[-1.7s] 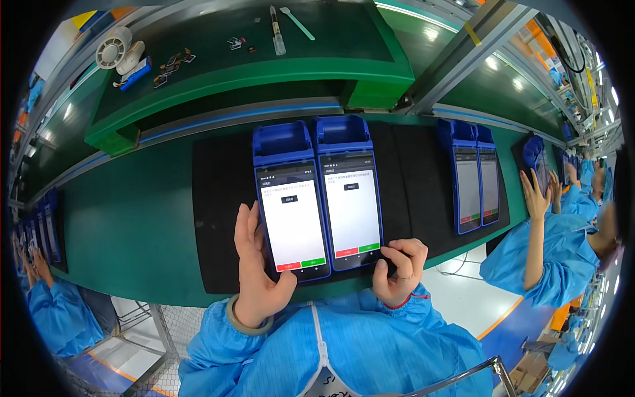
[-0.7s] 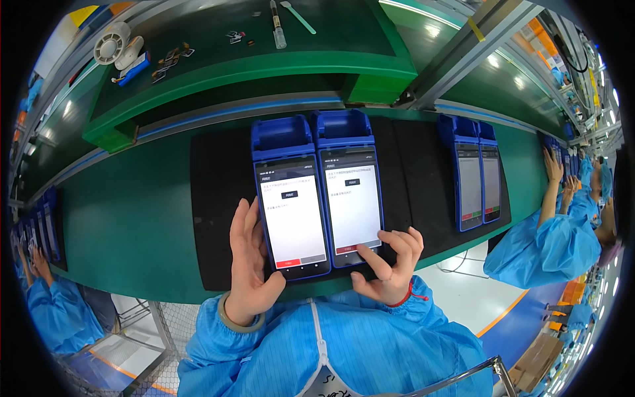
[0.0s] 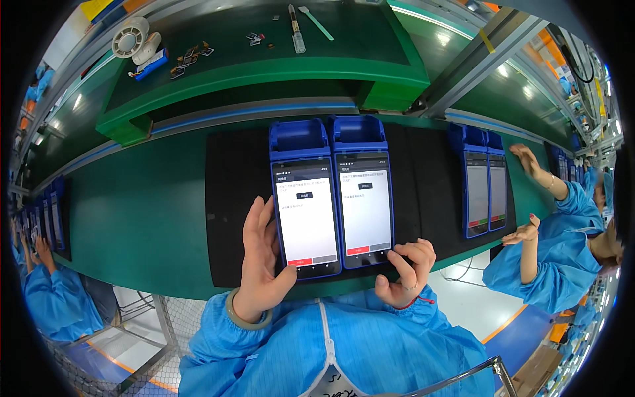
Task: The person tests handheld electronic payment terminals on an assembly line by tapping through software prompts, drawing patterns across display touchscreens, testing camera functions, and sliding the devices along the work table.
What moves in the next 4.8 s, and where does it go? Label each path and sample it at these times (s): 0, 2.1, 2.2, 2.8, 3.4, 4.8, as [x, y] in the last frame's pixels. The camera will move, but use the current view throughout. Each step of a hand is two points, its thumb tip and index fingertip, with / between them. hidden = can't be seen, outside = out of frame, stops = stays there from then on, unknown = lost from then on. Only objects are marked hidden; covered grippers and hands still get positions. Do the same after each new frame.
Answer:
left hand: [290, 268]/[259, 198] [308, 264]/[271, 200] [309, 262]/[270, 200] [211, 245]/[197, 190] [243, 225]/[255, 202] [277, 293]/[286, 268]
right hand: [375, 270]/[389, 255] [393, 267]/[394, 256] [394, 267]/[395, 256] [408, 254]/[419, 230] [394, 234]/[394, 213] [393, 270]/[384, 253]

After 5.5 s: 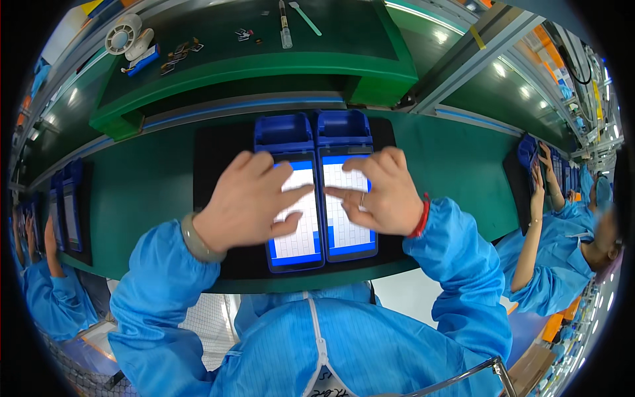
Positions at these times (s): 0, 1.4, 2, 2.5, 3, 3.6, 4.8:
black mat: [71, 213] [71, 213] [71, 213] [71, 213] [71, 213] [71, 213] [84, 223]
left hand: [290, 214]/[307, 190] [277, 260]/[288, 233] [281, 287]/[290, 262] [259, 194]/[267, 167] [265, 227]/[270, 198] [293, 243]/[298, 217] [58, 244]/[55, 245]
right hand: [349, 201]/[335, 192] [375, 233]/[359, 220] [379, 257]/[364, 248] [376, 175]/[364, 164] [380, 209]/[367, 198] [364, 216]/[348, 207] [407, 238]/[402, 220]

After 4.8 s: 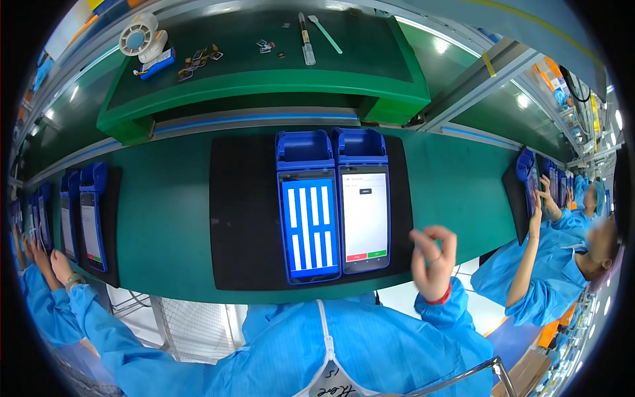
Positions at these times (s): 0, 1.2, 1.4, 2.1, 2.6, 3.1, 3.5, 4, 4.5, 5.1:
blue payment terminal: [308, 206] [308, 206] [308, 206] [386, 205] [438, 198] stops
blue payment terminal: [363, 201] [363, 201] [363, 201] [428, 202] [461, 195] [464, 191] stops
blue payment terminal: [69, 215] [108, 209] [124, 209] [192, 205] [249, 201] [254, 201] [261, 193] [287, 194] stops
blue payment terminal: [92, 217] [135, 202] [142, 202] [262, 191] [338, 187] [339, 187] [339, 188] [326, 191] [338, 194] [337, 191]
black mat: [312, 213] [312, 213] [312, 213] [380, 205] [428, 199] stops
black mat: [88, 223] [137, 211] [152, 211] [230, 205] [292, 201] stops
left hand: [60, 243]/[57, 243] [101, 256]/[99, 254] [85, 235]/[80, 234] [122, 203]/[125, 184] [169, 201]/[161, 178] [202, 215]/[191, 181] [224, 171]/[230, 151] [182, 172]/[176, 151] [201, 198]/[184, 158] [273, 243]/[246, 187]
right hand: [414, 250]/[409, 235] [290, 305]/[276, 292] [282, 326]/[263, 317] [319, 299]/[307, 290] [353, 259]/[349, 244] [364, 238]/[372, 211] [370, 176]/[364, 157] [356, 182]/[359, 158] [369, 176]/[362, 155] [362, 207]/[365, 179]

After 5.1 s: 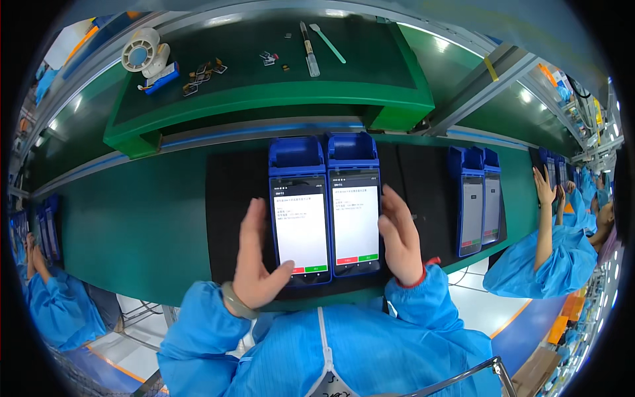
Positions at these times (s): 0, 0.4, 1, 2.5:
left hand: [285, 261]/[255, 203] [301, 274]/[262, 215] [303, 271]/[263, 218] [183, 196]/[171, 174]
right hand: [380, 221]/[382, 191] [374, 275]/[373, 260] [374, 261]/[389, 236] [518, 233]/[529, 228]

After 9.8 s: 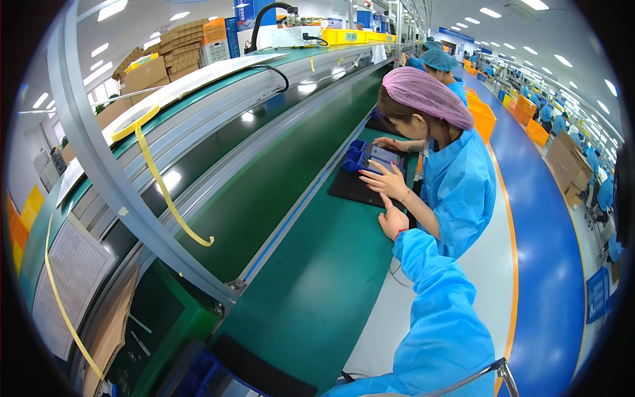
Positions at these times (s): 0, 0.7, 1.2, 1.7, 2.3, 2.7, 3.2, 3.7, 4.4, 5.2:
right hand: [381, 215]/[382, 195] [381, 213]/[377, 205] [380, 211]/[382, 206] [319, 287]/[310, 278] outside outside [298, 390]/[288, 388] [300, 391]/[293, 391] [299, 393]/[284, 388] [299, 388]/[288, 387]

